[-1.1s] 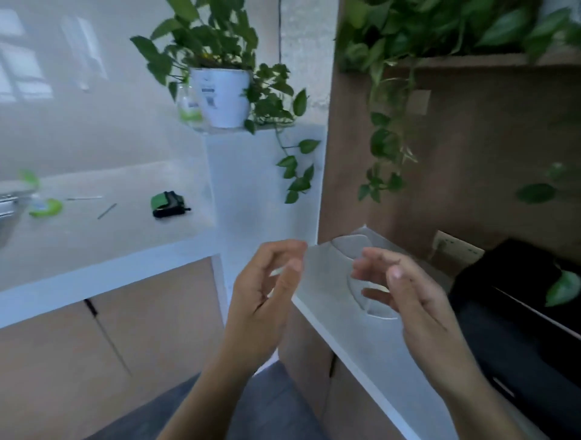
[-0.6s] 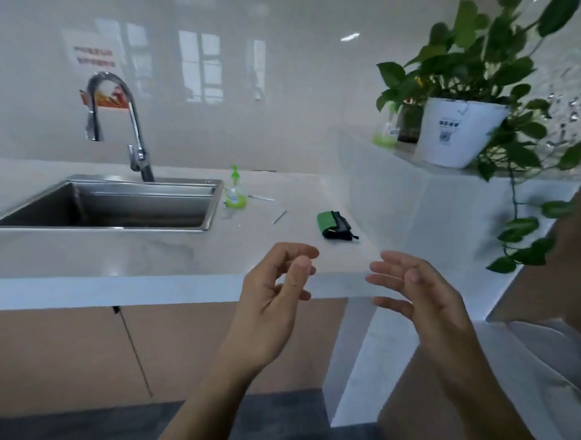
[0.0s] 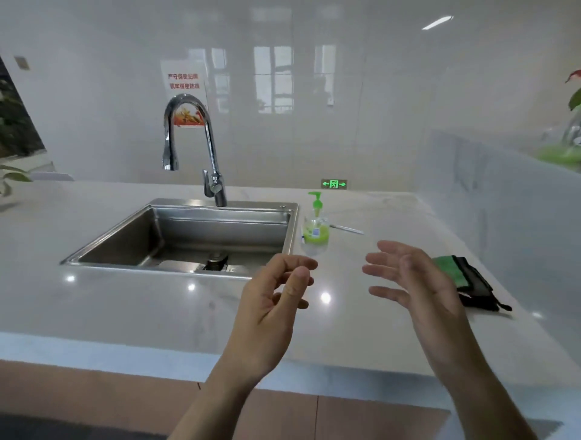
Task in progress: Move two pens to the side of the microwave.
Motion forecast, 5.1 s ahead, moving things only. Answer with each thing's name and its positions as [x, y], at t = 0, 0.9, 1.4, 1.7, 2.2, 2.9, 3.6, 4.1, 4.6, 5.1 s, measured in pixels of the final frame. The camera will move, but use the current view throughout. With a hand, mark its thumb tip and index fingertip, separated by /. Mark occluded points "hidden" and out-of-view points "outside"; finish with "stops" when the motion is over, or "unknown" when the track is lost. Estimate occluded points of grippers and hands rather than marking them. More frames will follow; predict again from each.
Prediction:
white pen with pale green tip: [377, 261] [377, 261] [377, 261] [368, 249] [343, 224] [346, 227] [335, 235] [336, 240] [357, 245] [429, 269]
light gray pen: [346, 230] [346, 230] [346, 230] [346, 230] [346, 230] [341, 230] [329, 236] [334, 231] [349, 241] [422, 257]
white pen with blue band: hidden [295, 214] [295, 214] [301, 223] [302, 219] [300, 218] [304, 203] [328, 218] [350, 234] [422, 248]
left hand: [300, 267]/[317, 268] [290, 206]/[293, 209] [303, 226]/[299, 224] [306, 234]/[300, 228] [304, 236]/[300, 228] [304, 237]/[301, 223] [309, 222]/[303, 210] [326, 234]/[325, 232] [345, 226]/[350, 221] [418, 254]/[429, 249]
right hand: [408, 255]/[379, 245] [343, 210]/[346, 213] [363, 254]/[375, 255] [367, 251]/[369, 253] [339, 229]/[344, 229] [345, 229]/[348, 232] [331, 228]/[326, 227] [338, 225]/[328, 227] [354, 234]/[345, 231] [432, 254]/[417, 248]

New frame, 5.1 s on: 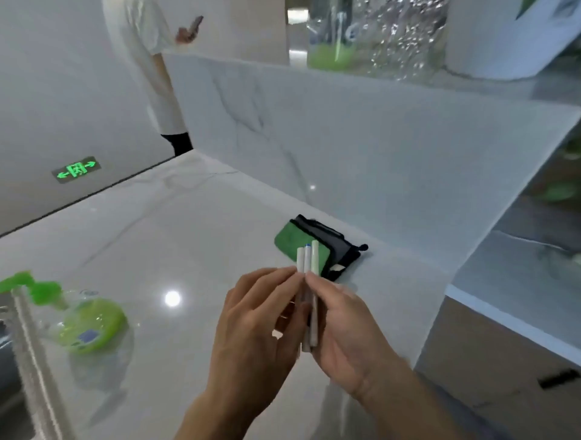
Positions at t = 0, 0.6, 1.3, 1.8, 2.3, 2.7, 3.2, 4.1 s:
white pen with pale green tip: [314, 292] outside hidden hidden hidden outside outside outside
light gray pen: [300, 289] outside hidden hidden hidden hidden hidden hidden
white pen with blue band: [307, 292] outside hidden hidden hidden hidden hidden outside
left hand: [302, 298]/[304, 273] outside unknown
right hand: [308, 273]/[282, 273] outside unknown

